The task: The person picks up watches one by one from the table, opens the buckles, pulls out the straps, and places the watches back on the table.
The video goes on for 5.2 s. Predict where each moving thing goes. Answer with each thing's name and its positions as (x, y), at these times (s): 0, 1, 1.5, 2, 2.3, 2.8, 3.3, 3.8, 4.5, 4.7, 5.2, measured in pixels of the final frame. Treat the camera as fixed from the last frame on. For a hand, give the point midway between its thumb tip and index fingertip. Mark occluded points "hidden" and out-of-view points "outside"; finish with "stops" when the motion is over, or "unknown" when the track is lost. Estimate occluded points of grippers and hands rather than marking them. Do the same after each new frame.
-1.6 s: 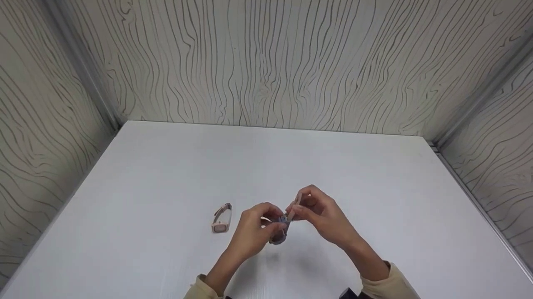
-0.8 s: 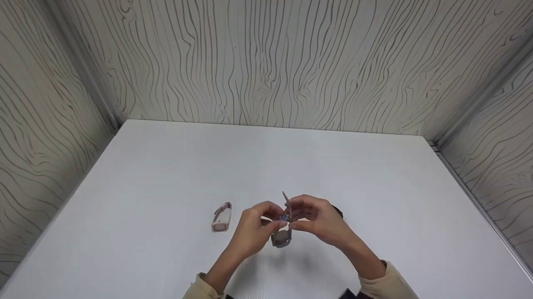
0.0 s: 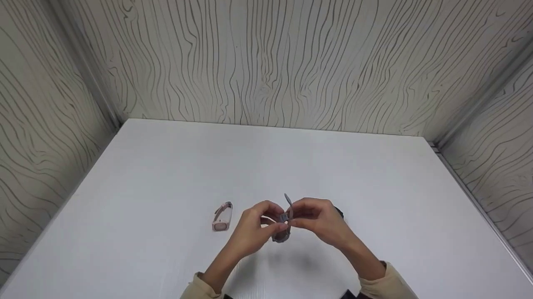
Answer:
left hand: (292, 226) (291, 228) (287, 225) (283, 225) (279, 223) (274, 220) (270, 218) (268, 218) (265, 218) stops

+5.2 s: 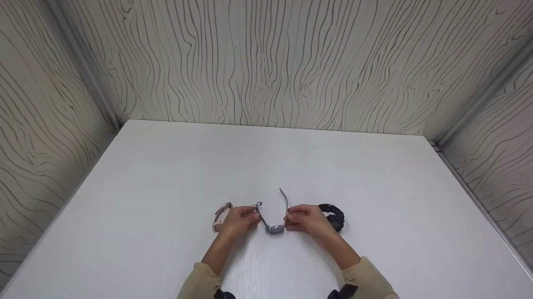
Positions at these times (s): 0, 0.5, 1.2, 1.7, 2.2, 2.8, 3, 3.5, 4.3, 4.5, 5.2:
left hand: (263, 219) (264, 220) (266, 217) (270, 211) (276, 211) (292, 216) (300, 219) (308, 223) (316, 223) stops
right hand: (294, 221) (294, 221) (298, 219) (308, 211) (330, 205) (353, 208) (354, 212) (354, 218) (350, 220) stops

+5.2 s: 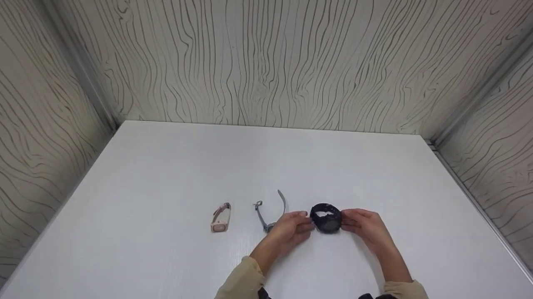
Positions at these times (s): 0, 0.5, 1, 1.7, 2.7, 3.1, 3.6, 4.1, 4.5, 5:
black sports watch: (326, 218) (325, 219) (327, 218) (318, 215) (296, 218) (290, 219) (286, 219) stops
left hand: (314, 223) (313, 223) (314, 223) (308, 217) (289, 216) (283, 215) stops
right hand: (348, 220) (347, 220) (348, 219) (340, 215) (318, 218) (312, 218) (307, 219) (307, 217) (305, 215) (304, 212)

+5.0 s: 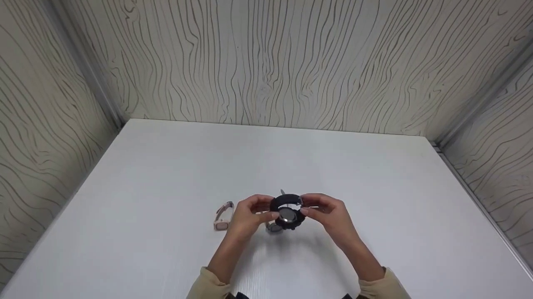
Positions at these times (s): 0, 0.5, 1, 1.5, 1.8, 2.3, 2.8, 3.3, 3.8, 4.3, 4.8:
right hand: (307, 212) (304, 210) (303, 212) (302, 214) (301, 215) (299, 215) (298, 217) stops

